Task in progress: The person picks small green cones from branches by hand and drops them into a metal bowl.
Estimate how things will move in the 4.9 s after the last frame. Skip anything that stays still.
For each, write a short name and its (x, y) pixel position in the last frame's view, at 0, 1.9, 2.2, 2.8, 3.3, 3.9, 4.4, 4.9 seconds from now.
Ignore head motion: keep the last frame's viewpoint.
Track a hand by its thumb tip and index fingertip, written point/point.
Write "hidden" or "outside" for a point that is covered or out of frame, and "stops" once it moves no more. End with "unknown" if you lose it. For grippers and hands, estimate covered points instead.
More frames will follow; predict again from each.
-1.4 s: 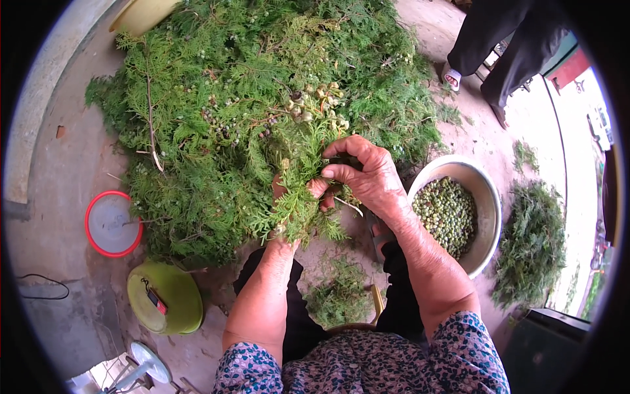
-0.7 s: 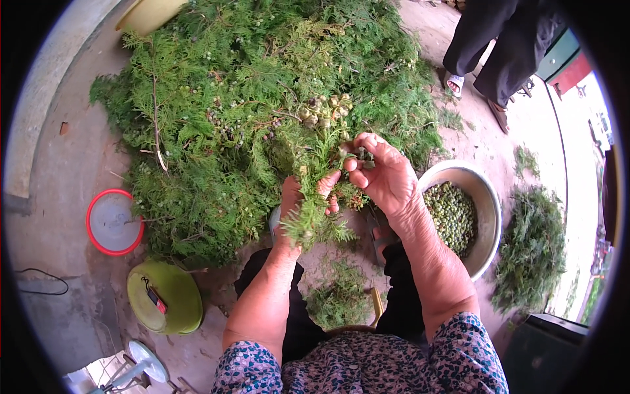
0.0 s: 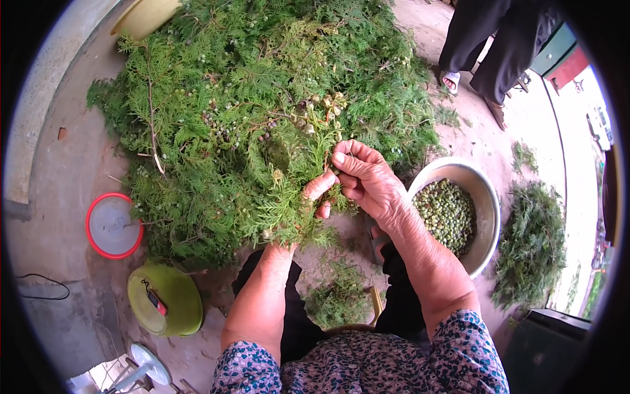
leafy cypress branch with cones: (303, 167) (307, 162) (311, 161) (304, 162) (298, 159) (299, 188) (317, 304) (336, 338)
left hand: (330, 173)/(332, 174) (317, 182)/(315, 176) (324, 178)/(324, 169) (329, 183)/(326, 170) (332, 191)/(329, 179) (337, 211)/(326, 191) (342, 327)/(347, 305) (362, 360)/(349, 308)
right hand: (339, 153)/(338, 154) (335, 171)/(333, 157) (336, 166)/(337, 151) (343, 157)/(339, 156) (352, 152)/(342, 155) (335, 197)/(337, 187) (489, 210)/(489, 200) (457, 276)/(449, 262)

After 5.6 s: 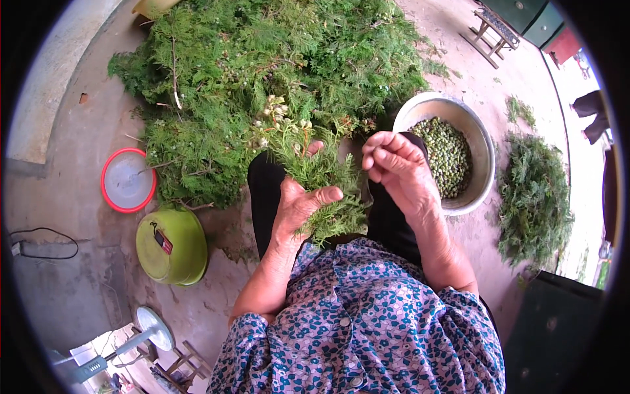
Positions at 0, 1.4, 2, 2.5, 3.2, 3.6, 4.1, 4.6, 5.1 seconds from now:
leafy cypress branch with cones: (313, 171) (327, 166) (325, 165) (339, 162) (335, 155) (350, 159) (341, 160) (351, 152) (382, 150)
left hand: (344, 193)/(322, 145) (344, 187)/(337, 172) (342, 186)/(334, 174) (352, 187)/(336, 159) (365, 209)/(364, 201) (365, 219)/(370, 203) (326, 167)/(320, 165) (336, 162)/(335, 173) (369, 157)/(370, 165)
right hand: (380, 148)/(373, 140) (383, 162)/(387, 153) (371, 163)/(367, 160) (396, 156)/(397, 148) (347, 167)/(346, 158) (346, 168)/(348, 163) (333, 172)/(334, 177) (354, 171)/(365, 155) (365, 156)/(371, 159)

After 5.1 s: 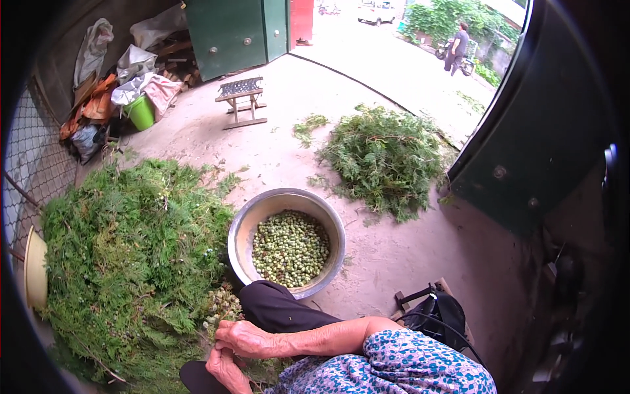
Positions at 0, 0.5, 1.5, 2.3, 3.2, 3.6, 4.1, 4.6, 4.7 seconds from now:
leafy cypress branch with cones: (226, 330) (235, 322) (227, 348) (236, 341) (231, 333) (232, 340) (224, 356) (231, 350) (232, 350)
left hand: (224, 344)/(232, 344) (224, 324)/(232, 326) (220, 352)/(218, 346) (230, 339)/(232, 335) (218, 323)/(220, 327) (227, 332)/(229, 330) (209, 349)/(215, 350) (224, 348)/(224, 344) (225, 344)/(225, 342)
right hand: (222, 345)/(228, 341) (260, 282)/(253, 274) (227, 338)/(219, 332) (232, 333)/(226, 330) (254, 299)/(249, 300) (240, 338)/(230, 320) (273, 251)/(267, 243) (227, 333)/(220, 323) (229, 330)/(225, 323)

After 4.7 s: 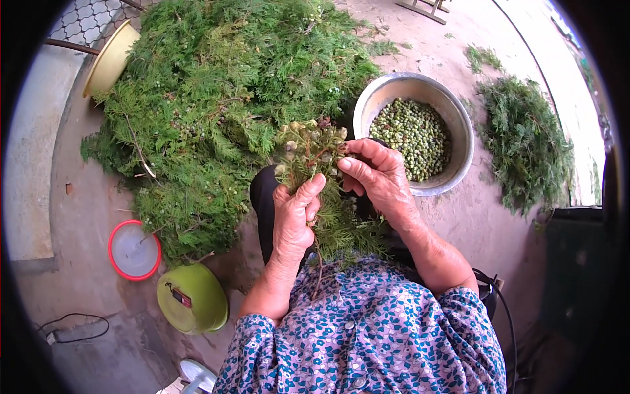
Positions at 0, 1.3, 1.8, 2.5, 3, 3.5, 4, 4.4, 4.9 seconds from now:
leafy cypress branch with cones: (323, 187) (319, 191) (326, 194) (313, 195) (334, 195) (334, 191) (336, 191) (340, 195) (345, 200)
left hand: (321, 176)/(320, 174) (315, 178)/(312, 178) (322, 178)/(318, 188) (299, 171)/(300, 180) (334, 177)/(324, 195) (324, 176)/(327, 193) (336, 183)/(343, 186) (339, 184)/(342, 186) (344, 192)/(340, 188)
right hand: (342, 162)/(340, 152) (357, 154)/(348, 145) (356, 167)/(355, 157) (341, 190)/(329, 184) (374, 170)/(372, 166) (389, 158)/(390, 146) (341, 169)/(342, 168) (431, 135)/(431, 117) (390, 160)/(389, 143)

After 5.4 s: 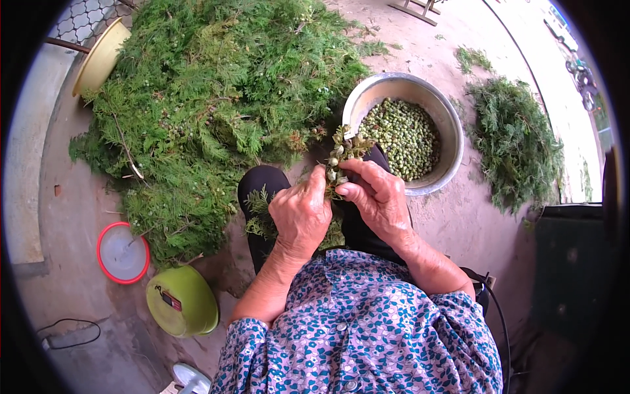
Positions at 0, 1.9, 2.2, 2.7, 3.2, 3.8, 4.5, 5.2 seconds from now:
leafy cypress branch with cones: (330, 192) (321, 195) (324, 193) (328, 198) (340, 203) (337, 208) (334, 222) (321, 212)
left hand: (320, 188)/(320, 166) (319, 186)/(324, 180) (330, 186)/(332, 185) (334, 194)/(333, 194) (349, 197)/(345, 196) (335, 194)/(333, 197) (337, 205)/(331, 199) (313, 188)/(311, 199)
right hand: (341, 189)/(348, 166) (414, 133)/(409, 126) (330, 164)/(343, 151) (347, 146)/(343, 157) (363, 133)/(361, 148) (445, 131)/(449, 128) (357, 209)/(335, 198) (422, 130)/(429, 116)

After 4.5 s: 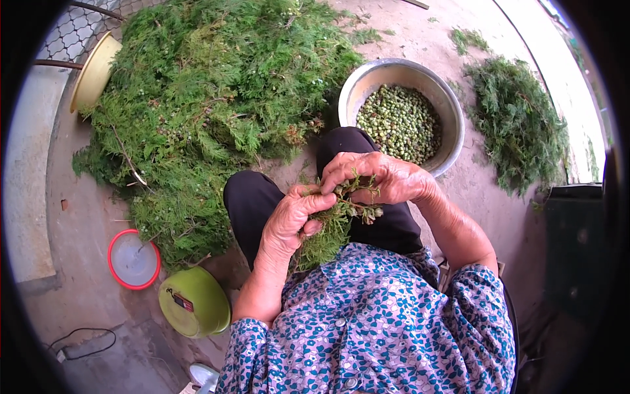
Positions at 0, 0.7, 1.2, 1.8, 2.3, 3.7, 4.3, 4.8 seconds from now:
leafy cypress branch with cones: (330, 215) (314, 205) (330, 200) (330, 203) (323, 208) (265, 181) (244, 172) hidden
left hand: (332, 197)/(327, 191) (305, 182)/(304, 193) (332, 181)/(326, 188) (322, 172)/(321, 184) (323, 191)/(320, 199) (199, 165)/(211, 168) (177, 166)/(186, 158) (195, 144)/(202, 140)
right hand: (352, 200)/(327, 191) (419, 114)/(425, 100) (347, 139)/(337, 137) (344, 195)/(337, 164) (383, 167)/(374, 163) (329, 135)/(324, 126) (303, 188)/(304, 193) (493, 92)/(489, 89)

